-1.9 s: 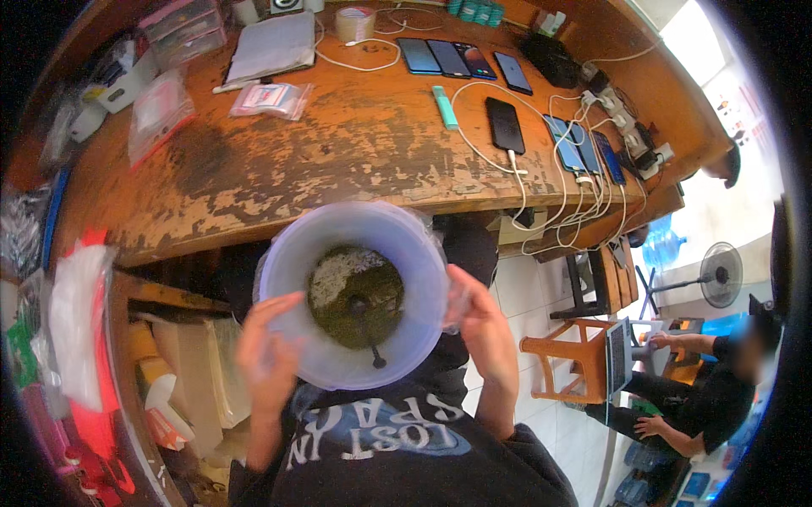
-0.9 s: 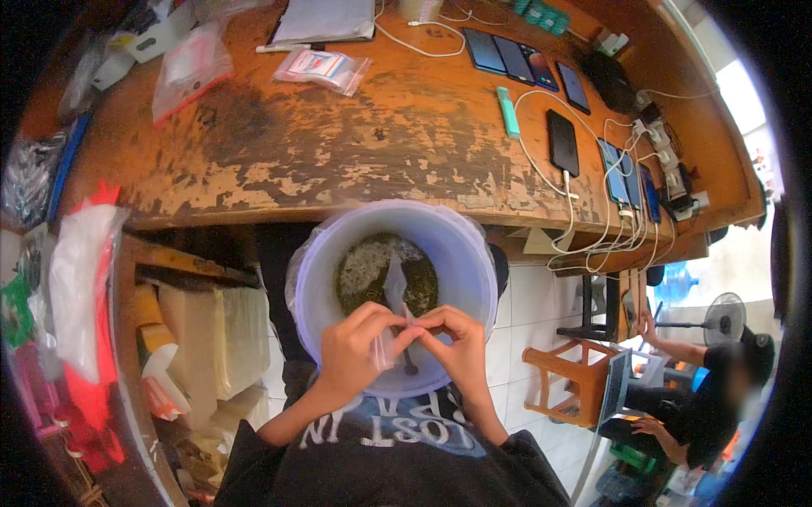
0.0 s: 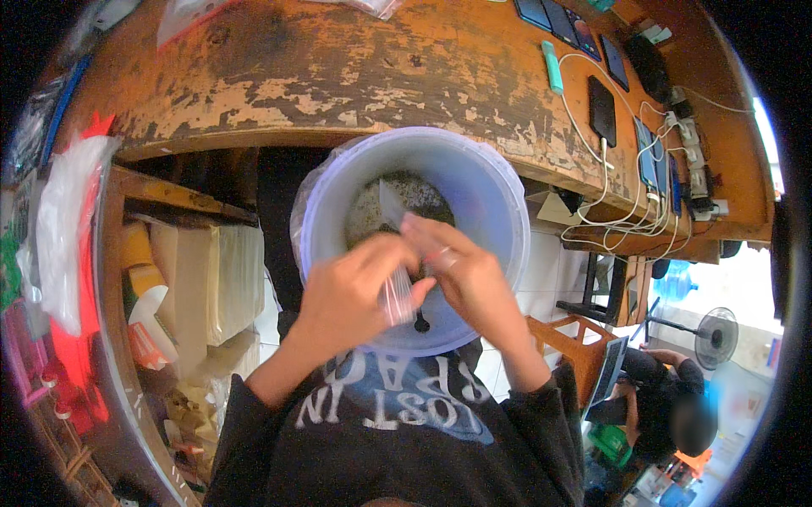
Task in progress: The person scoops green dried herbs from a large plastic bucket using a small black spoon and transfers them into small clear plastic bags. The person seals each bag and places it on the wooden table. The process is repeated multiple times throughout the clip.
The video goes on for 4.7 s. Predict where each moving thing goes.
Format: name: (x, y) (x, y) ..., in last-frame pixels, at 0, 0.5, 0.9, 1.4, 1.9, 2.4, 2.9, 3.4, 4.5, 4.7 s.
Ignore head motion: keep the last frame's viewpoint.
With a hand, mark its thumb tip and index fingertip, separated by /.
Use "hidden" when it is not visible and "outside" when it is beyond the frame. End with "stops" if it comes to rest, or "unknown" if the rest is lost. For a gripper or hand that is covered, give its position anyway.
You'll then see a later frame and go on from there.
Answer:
small black spoon: (420, 318) (420, 318) (413, 281) (443, 268) (444, 274) (446, 276) (448, 277) (526, 254) (383, 235) (368, 233)
small clear zip bag: (403, 222) (370, 220) (353, 212) (333, 226) (304, 247) (322, 254) (334, 260) (375, 258) (414, 252) (413, 253)
small clear zip bag: (397, 298) (309, 248) (295, 238) (275, 254) (249, 278) (264, 287) (277, 295) (327, 299) (341, 265) (343, 269)
left hand: (413, 277)/(415, 258) (386, 253)/(361, 179) (375, 256)/(330, 170) (363, 269)/(310, 176) (342, 291)/(272, 192) (352, 296)/(291, 201) (360, 300)/(306, 206) (387, 287)/(357, 217) (400, 252)/(401, 249) (402, 256)/(405, 249)
right hand: (425, 268)/(406, 235) (459, 255)/(435, 235) (426, 304)/(409, 293) (465, 241)/(454, 255) (471, 243)/(457, 253) (477, 246)/(462, 256) (475, 249)/(461, 260) (612, 254)/(585, 250) (454, 263)/(459, 230) (443, 255)/(446, 241)

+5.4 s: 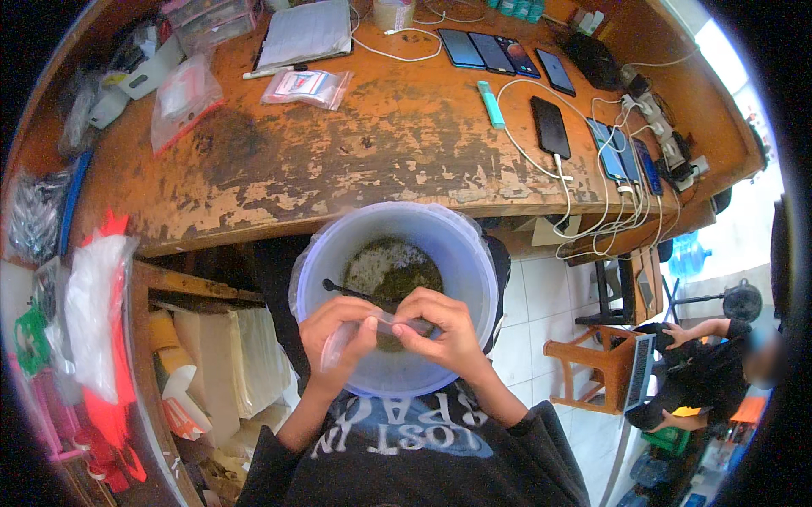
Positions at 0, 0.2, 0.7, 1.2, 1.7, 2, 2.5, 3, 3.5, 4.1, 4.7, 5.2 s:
small black spoon: (353, 293) (353, 293) (353, 293) (353, 293) (353, 293) (353, 293) (353, 293) (353, 293) (353, 293) (353, 293) (356, 299) (393, 322)
small clear zip bag: (396, 330) (400, 333) (418, 347) (534, 273) hidden hidden hidden hidden hidden hidden hidden hidden
small clear zip bag: hidden hidden hidden hidden hidden hidden (402, 308) (381, 285) (391, 307) (359, 304) (296, 324) (295, 324)
small clear zip bag: (336, 346) (344, 351) (362, 382) (402, 299) (366, 283) (354, 293) (364, 328) (380, 354) (382, 354) (375, 353) (269, 365) (269, 364)
left hand: (375, 320)/(371, 316) (386, 327)/(381, 322) (402, 352)/(398, 348) (422, 296)/(408, 241) (384, 278)/(382, 256) (374, 291)/(369, 275) (403, 316)/(402, 304) (410, 328)/(398, 317) (397, 336)/(385, 341) (387, 332)/(385, 292) (325, 340)/(272, 289) (324, 341)/(270, 290)
right hand: (397, 328)/(401, 321) (396, 334)/(401, 326) (412, 358)/(430, 350) (557, 287)/(545, 275) (480, 210)/(481, 205) (478, 237)/(478, 236) (426, 319)/(424, 295) (413, 324)/(415, 312) (421, 317)/(424, 306) (389, 327)/(386, 317) (369, 311)/(382, 305) (397, 318)/(394, 324)

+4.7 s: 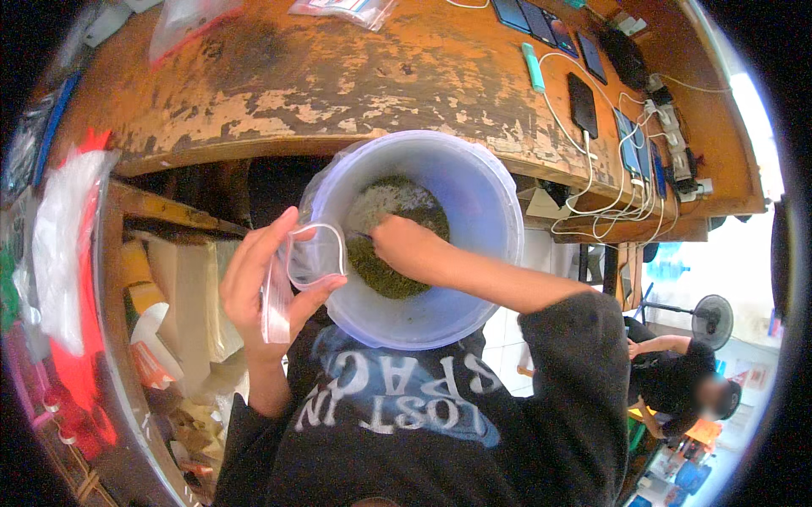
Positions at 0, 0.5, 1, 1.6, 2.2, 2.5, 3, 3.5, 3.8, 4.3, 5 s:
small black spoon: (364, 236) (412, 266) (428, 262) (524, 246) (505, 221) (467, 221) (405, 220) (350, 221) stops
small clear zip bag: (315, 255) (312, 255) (306, 258) (413, 246) (389, 221) (397, 228) (413, 245) (410, 252) (421, 267) (432, 279) (548, 236)
small clear zip bag: (275, 307) (275, 306) (270, 312) (383, 293) (339, 240) (339, 244) (348, 248) (340, 259) (360, 282) (367, 290) (417, 240)
left hand: (347, 277)/(291, 208) (344, 279)/(286, 209) (340, 283)/(276, 212) (408, 271)/(408, 212) (368, 224)/(368, 220) (371, 224)/(363, 229) (379, 230)/(376, 230) (379, 237)/(376, 238) (402, 254)/(395, 259) (411, 265)/(394, 277) (451, 244)/(408, 176)
right hand: (373, 252)/(386, 246) (412, 262)/(404, 268) (444, 239)/(432, 253) (566, 239)/(541, 237) (558, 231)/(538, 238) (434, 258)/(435, 233) (448, 254)/(446, 245) (440, 264)/(442, 258) (434, 273)/(436, 264) (429, 285)/(438, 284) (568, 252)/(554, 241)

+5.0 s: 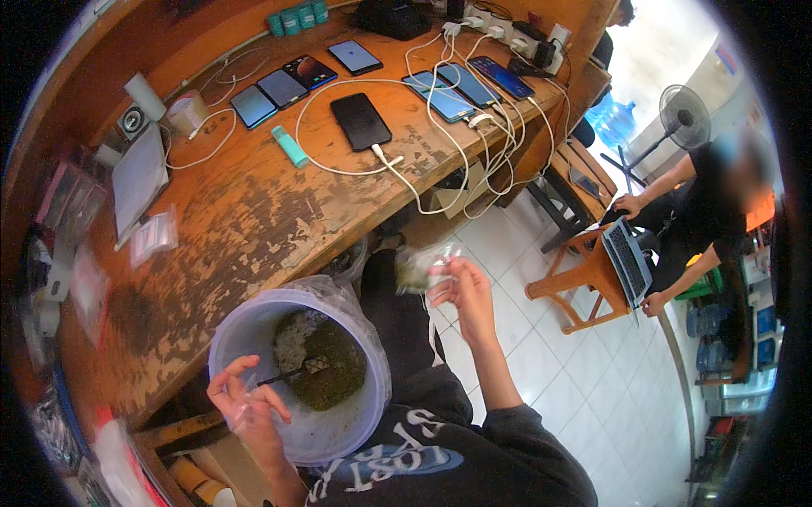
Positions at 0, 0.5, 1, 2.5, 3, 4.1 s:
small black spoon: (285, 375) (285, 375) (285, 375) (285, 375) (285, 375) (343, 396)
small clear zip bag: (250, 408) (237, 404) (288, 385) (301, 384) hidden (220, 443)
left hand: (263, 401)/(229, 366) (241, 394)/(242, 392) (299, 384)/(280, 361) (313, 405)/(305, 415) (301, 415)/(271, 385) (247, 448)/(193, 427)
right hand: (453, 264)/(436, 263) (370, 224)/(368, 220) (413, 296)/(405, 287) (325, 385)/(307, 376) (294, 407)/(289, 399) (338, 406)/(338, 403)

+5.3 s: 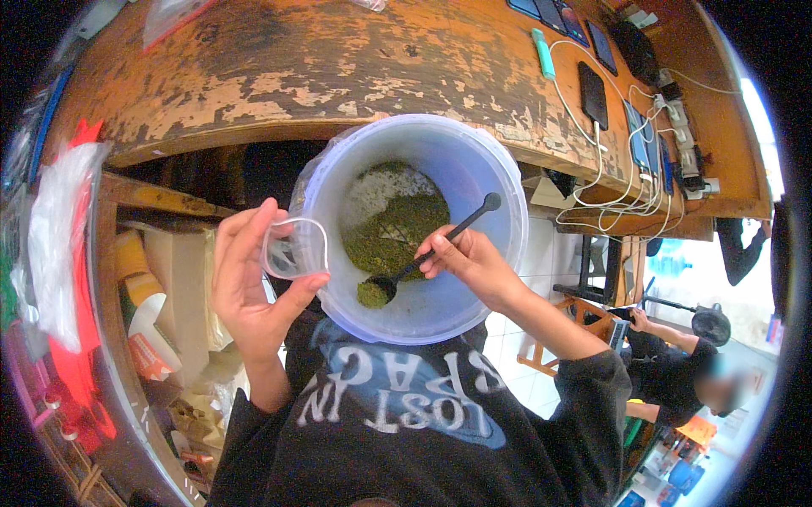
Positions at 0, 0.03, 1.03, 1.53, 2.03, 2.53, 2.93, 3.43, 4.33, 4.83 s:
small black spoon: (426, 256) (426, 255) (519, 231) (471, 243) (429, 254) (394, 262) stops
small clear zip bag: (296, 248) (297, 247) (429, 223) (413, 237) (417, 236) (420, 251) (439, 257) (514, 244) hidden hidden
labelled pack of zip bags: (368, 4) (368, 4) (368, 4) (368, 4) (368, 4) (368, 4) (368, 4) (368, 4) (368, 4) (415, 1)
left hand: (334, 278)/(267, 200) (335, 277)/(268, 200) (417, 249)/(410, 186) (392, 219)/(401, 211) (396, 229)/(398, 223) (408, 241)/(406, 238) (431, 246)/(426, 245) (498, 207)/(477, 193) outside (424, 1)/outside
right hand: (431, 235)/(419, 254) (437, 231)/(423, 252) (528, 226)/(515, 245) (460, 233)/(462, 207) (438, 247)/(442, 245) (428, 254)/(434, 244) (442, 273)/(454, 267) (535, 249)/(529, 236) (476, 189)/(487, 176) (545, 90)/(542, 85)

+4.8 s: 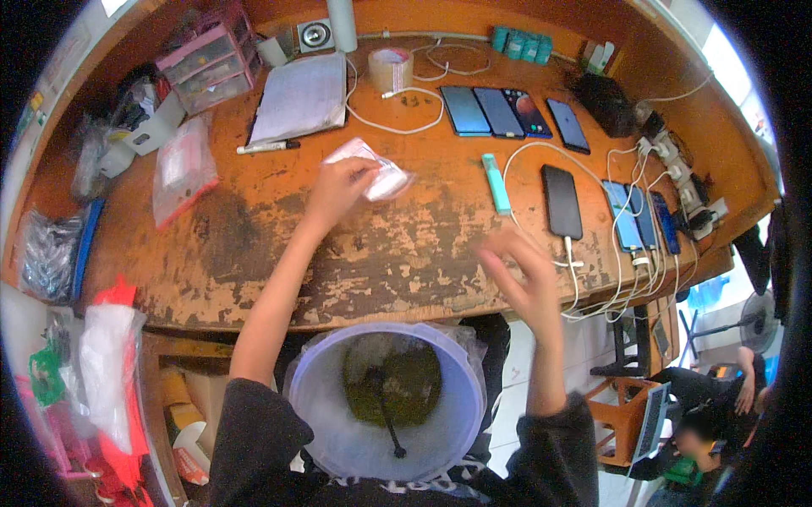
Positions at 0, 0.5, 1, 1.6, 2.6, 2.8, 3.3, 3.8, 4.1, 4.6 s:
labelled pack of zip bags: (369, 170) (354, 156) (362, 161) (364, 165) (350, 153) stops
bunch of clear zip bags: hidden hidden hidden (420, 151) (372, 191) (370, 189) (332, 169) (369, 183) (371, 186) (378, 197)
small clear zip bag: hidden hidden hidden hidden hidden hidden (407, 142) (382, 156) (384, 160) (390, 161)
left hand: (374, 173)/(374, 167) (366, 168)/(371, 164) (357, 153)/(374, 159) (341, 144)/(363, 155) (364, 155)/(383, 141) (358, 154)/(379, 139) (327, 141)/(338, 126) (393, 179)/(381, 168) (387, 174)/(382, 175) (391, 181)/(381, 184)
right hand: (483, 261)/(482, 254) (381, 192)/(374, 177) (388, 194)/(386, 188) (437, 138)/(429, 141) (395, 175)/(397, 152) (397, 175)/(396, 161) (421, 155)/(424, 150) (394, 185)/(399, 180) (396, 178)/(398, 171) (400, 178)/(390, 160)

